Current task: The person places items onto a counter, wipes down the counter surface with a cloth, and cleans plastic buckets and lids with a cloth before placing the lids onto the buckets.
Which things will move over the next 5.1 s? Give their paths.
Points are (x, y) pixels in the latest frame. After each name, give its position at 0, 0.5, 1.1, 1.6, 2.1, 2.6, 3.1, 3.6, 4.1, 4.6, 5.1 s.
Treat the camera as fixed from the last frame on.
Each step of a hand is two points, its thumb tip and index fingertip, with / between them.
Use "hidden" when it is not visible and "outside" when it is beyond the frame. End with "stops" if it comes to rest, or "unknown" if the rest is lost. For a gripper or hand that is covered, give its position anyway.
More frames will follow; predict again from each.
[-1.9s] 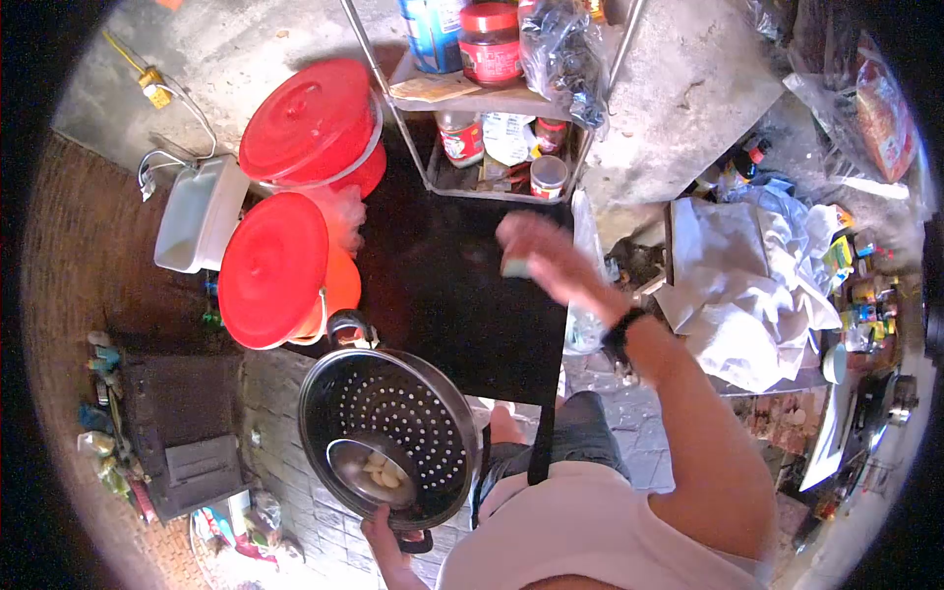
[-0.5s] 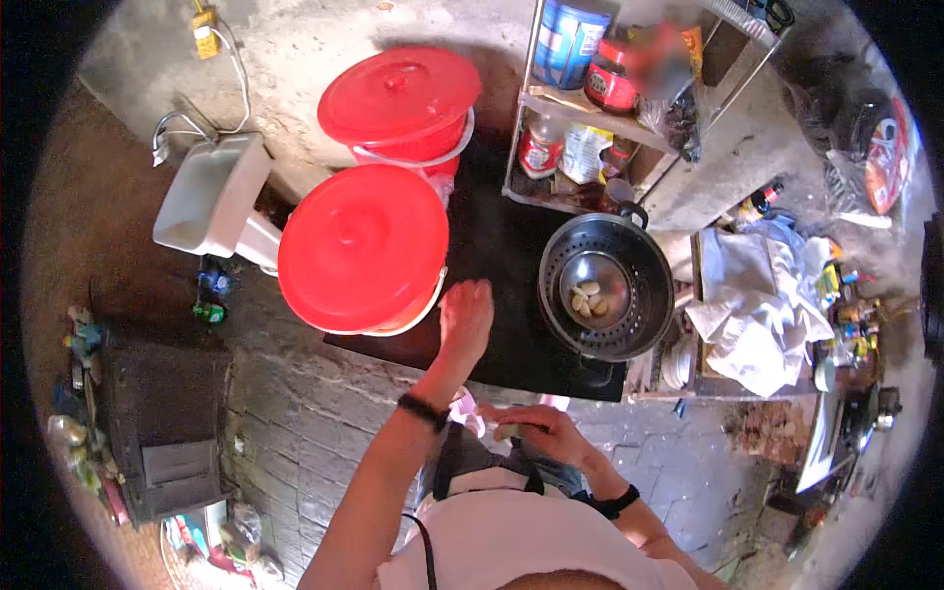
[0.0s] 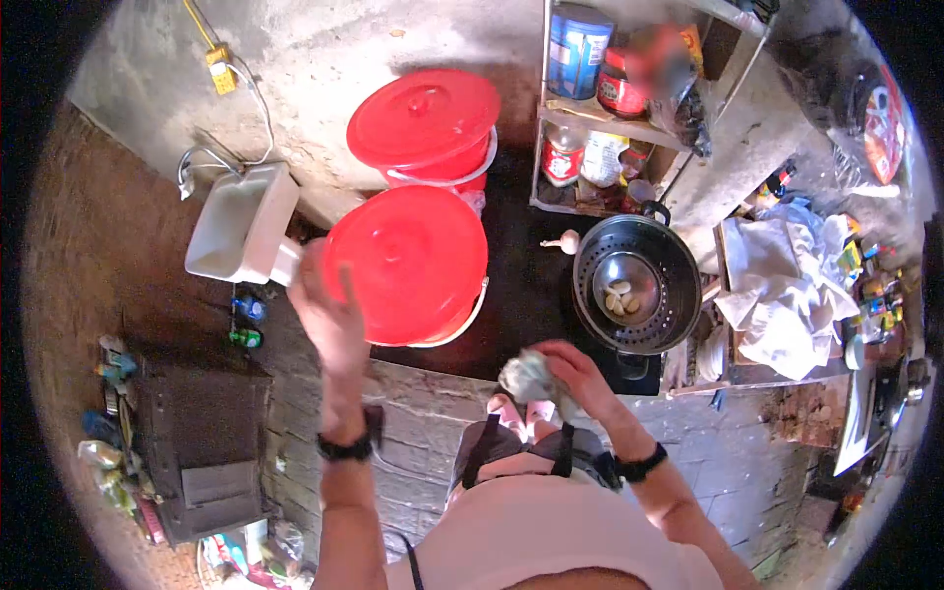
gray-green wiping cloth: (527, 378) (446, 397) (478, 289) (450, 291) (554, 283) (460, 289) (461, 325) (489, 297) (517, 482) (644, 495) (739, 470)
orange bucket with red lid: (404, 267) (326, 335) (275, 445) (232, 383) (254, 377) (250, 364) (250, 360) (256, 364) (393, 306) (493, 256) (493, 256)
crumpled clear plastic bag: (472, 199) (472, 199) (472, 199) (472, 199) (542, 209) (398, 226) (398, 226) (473, 231) (510, 420) (705, 438) (789, 427)
crumpled clear plastic bag: hidden (430, 244) (430, 244) (430, 244) (430, 244) (449, 244) (472, 251) (484, 258) (509, 416) (631, 431) (708, 462)
left hand: (362, 273)/(342, 262) (237, 352)/(253, 335) (225, 486)/(227, 474) (192, 421)/(194, 412) (210, 404)/(215, 396) (209, 397)/(211, 387) (211, 392)/(212, 383) (216, 396)/(212, 379) (305, 304)/(317, 290) (428, 331)/(437, 330) (722, 450)/(737, 406)
right hand: (550, 362)/(538, 347) (440, 354)/(425, 332) (464, 299)/(458, 286) (430, 242)/(473, 225) (553, 240)/(570, 241) (466, 254)/(469, 239) (482, 286)/(484, 257) (487, 255)/(507, 227) (514, 444)/(536, 423) (647, 469)/(656, 441) (731, 450)/(731, 418)

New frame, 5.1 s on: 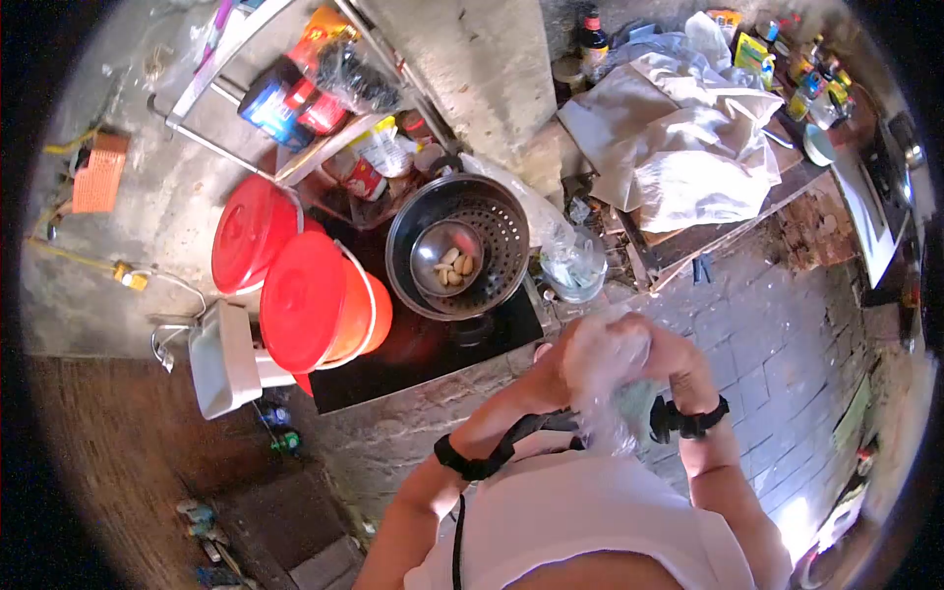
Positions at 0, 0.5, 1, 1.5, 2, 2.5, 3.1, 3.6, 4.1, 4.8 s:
gray-green wiping cloth: (637, 401) (610, 319) (611, 294) (611, 279) (610, 287) (615, 294) (477, 434) (356, 348) (326, 263) (338, 272)
orange bucket with red lid: (322, 304) (322, 304) (322, 304) (322, 304) (322, 304) (322, 304) (325, 299) (245, 453) (238, 460) (207, 434)
crumpled clear plastic bag: (602, 358) (589, 280) (575, 219) (578, 234) hidden hidden hidden hidden hidden hidden
crumpled clear plastic bag: (602, 398) (577, 330) (570, 262) (576, 267) hidden hidden hidden hidden hidden hidden
left hand: (602, 383)/(603, 321) (580, 322)/(579, 284) (566, 258)/(547, 243) (556, 242)/(551, 236) (548, 247)/(527, 227) (535, 276)/(528, 260) (298, 355)/(314, 346) (253, 505)/(252, 491) (246, 509)/(250, 498) (211, 473)/(213, 467)
right hand: (610, 382)/(591, 343) (594, 325)/(600, 271) (577, 262)/(578, 250) (612, 274)/(605, 262) (617, 283)/(610, 258) (626, 284)/(610, 277) (471, 407)/(469, 407) (349, 339)/(354, 324) (330, 274)/(321, 258) (332, 278)/(332, 267)

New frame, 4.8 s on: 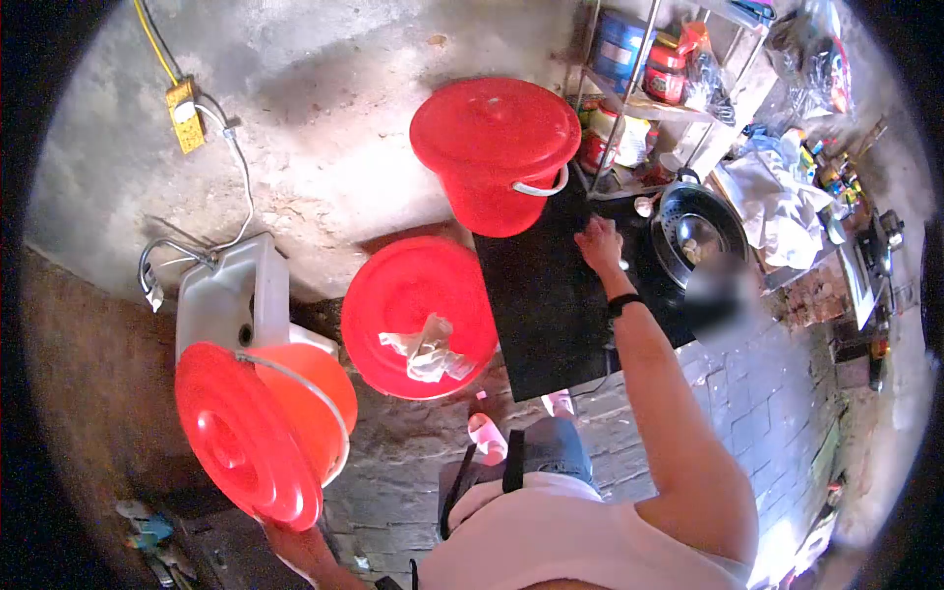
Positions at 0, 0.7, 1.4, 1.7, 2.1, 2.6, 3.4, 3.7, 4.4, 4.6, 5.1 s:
gray-green wiping cloth: (586, 226) (563, 254) (562, 334) (624, 335) (607, 332) (602, 393) (553, 378) (597, 207) (481, 176) (538, 203) (451, 178)
orange bucket with red lid: (265, 431) (280, 430) (303, 392) (343, 364) (490, 308) (677, 282) stops
red lidded bucket with white handle: (494, 150) (494, 150) (494, 150) (494, 150) (494, 150) (494, 150) (432, 176) (286, 303) (295, 373) (322, 336) (368, 324)
left hand: (264, 506)/(257, 492) (264, 510)/(271, 487) (297, 467)/(265, 451) (299, 443)/(294, 420) (400, 372)/(409, 338) (627, 291)/(618, 293) (348, 148)/(356, 148) (215, 327)/(211, 317) (258, 416)/(241, 404) (268, 360)/(274, 353) (322, 346)/(327, 341)
right hand: (573, 231)/(575, 219) (563, 282)/(559, 271) (542, 362)/(540, 351) (628, 353)/(619, 338) (620, 348)/(611, 338) (600, 396)/(589, 383) (549, 367)/(547, 346) (573, 223)/(583, 208) (488, 202)/(488, 187) (536, 201)/(547, 195) (460, 167)/(454, 156)

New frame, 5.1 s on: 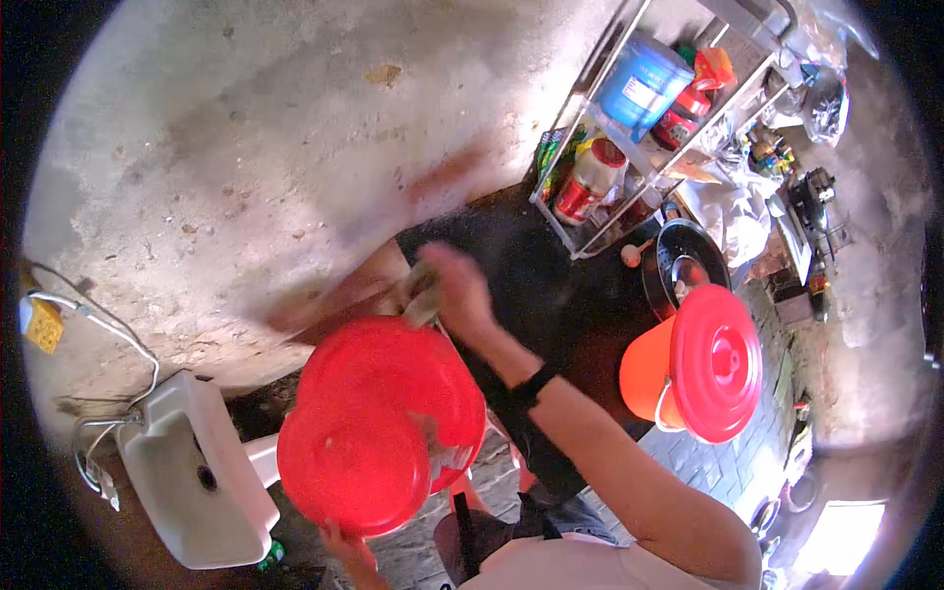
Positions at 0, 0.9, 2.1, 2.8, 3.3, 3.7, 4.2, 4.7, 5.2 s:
gray-green wiping cloth: (422, 292) (326, 307) (516, 199) (346, 313) (500, 215) (464, 196) (337, 267) (511, 429) (510, 443)
left hand: (326, 516)/(321, 499) (355, 531)/(321, 514) (348, 532)/(319, 521) (351, 532)/(316, 516) (353, 532)/(320, 518) (335, 528)/(313, 513) (335, 525)/(321, 509) (315, 518)/(321, 500) (315, 516)/(323, 497)
right hand: (431, 273)/(418, 256) (338, 281)/(339, 262) (513, 224)/(513, 205) (372, 282)/(367, 273) (464, 228)/(471, 222) (463, 205)/(468, 196) (354, 281)/(346, 267) (528, 434)/(522, 440) (526, 428)/(502, 408)

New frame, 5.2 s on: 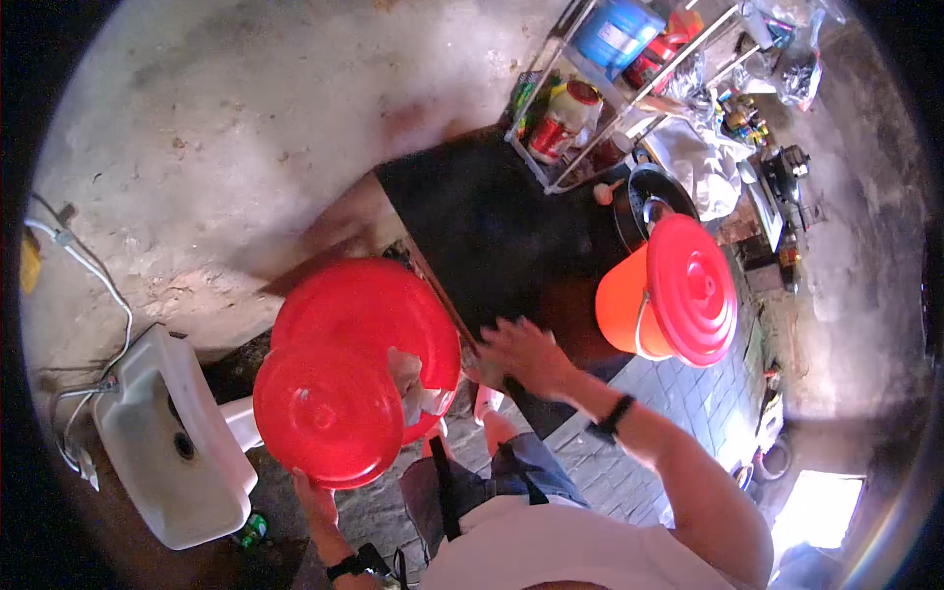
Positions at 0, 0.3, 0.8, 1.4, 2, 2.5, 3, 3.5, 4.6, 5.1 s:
gray-green wiping cloth: (490, 369) (473, 200) (509, 303) (455, 374) (540, 416) (572, 417) (653, 365) (638, 290) (509, 384) (592, 300)
orange bucket with red lid: (671, 292) (671, 292) (671, 292) (671, 292) (671, 292) (671, 292) (671, 289) (601, 385) (478, 468) (535, 438)
red lidded bucket with white handle: (327, 414) (328, 416) (328, 417) (349, 366) (431, 169) (500, 143) stops
left hand: (292, 466)/(299, 447) (293, 468)/(297, 450) (292, 467)/(295, 446) (298, 412)/(299, 403) (319, 211)/(319, 189) (435, 186)/(442, 179) (674, 310)/(646, 300) (563, 495)/(534, 449) (411, 582)/(396, 534) (471, 560)/(457, 517)
right hand: (506, 353)/(480, 332) (492, 210)/(483, 185) (533, 310)/(519, 287) (490, 367)/(468, 355) (585, 418)/(576, 404) (622, 418)/(615, 408) (685, 342)/(695, 318) (663, 313)/(665, 293) (545, 428)/(533, 414) (601, 331)/(594, 324)

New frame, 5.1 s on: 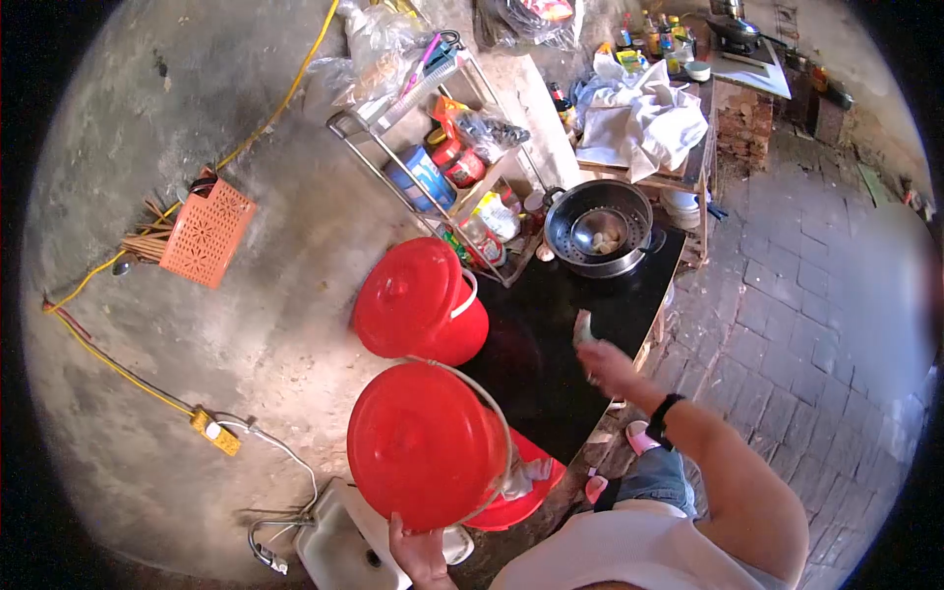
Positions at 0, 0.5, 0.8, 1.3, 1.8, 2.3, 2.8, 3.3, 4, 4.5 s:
gray-green wiping cloth: (584, 333) (566, 406) (635, 277) (596, 347) (548, 467) (590, 367) (603, 347) stops
orange bucket with red lid: (428, 445) (473, 396) (498, 375) (497, 367) stops
left hand: (391, 510)/(400, 493) (440, 457)/(447, 440) (467, 434)/(474, 419) (451, 475)/(476, 465) (451, 516)/(459, 511) (466, 505)/(473, 500) (525, 546)/(533, 540) (572, 565)/(572, 555) (577, 546)/(584, 543) (568, 533)/(576, 530)
right hand: (581, 357)/(577, 354) (596, 408)/(581, 406) (650, 299)/(636, 289) (621, 377)/(599, 365) (575, 473)/(546, 478) (588, 360)/(581, 350) (502, 209)/(506, 206) (497, 205)/(497, 199) (507, 232)/(509, 230) (511, 213)/(519, 215)

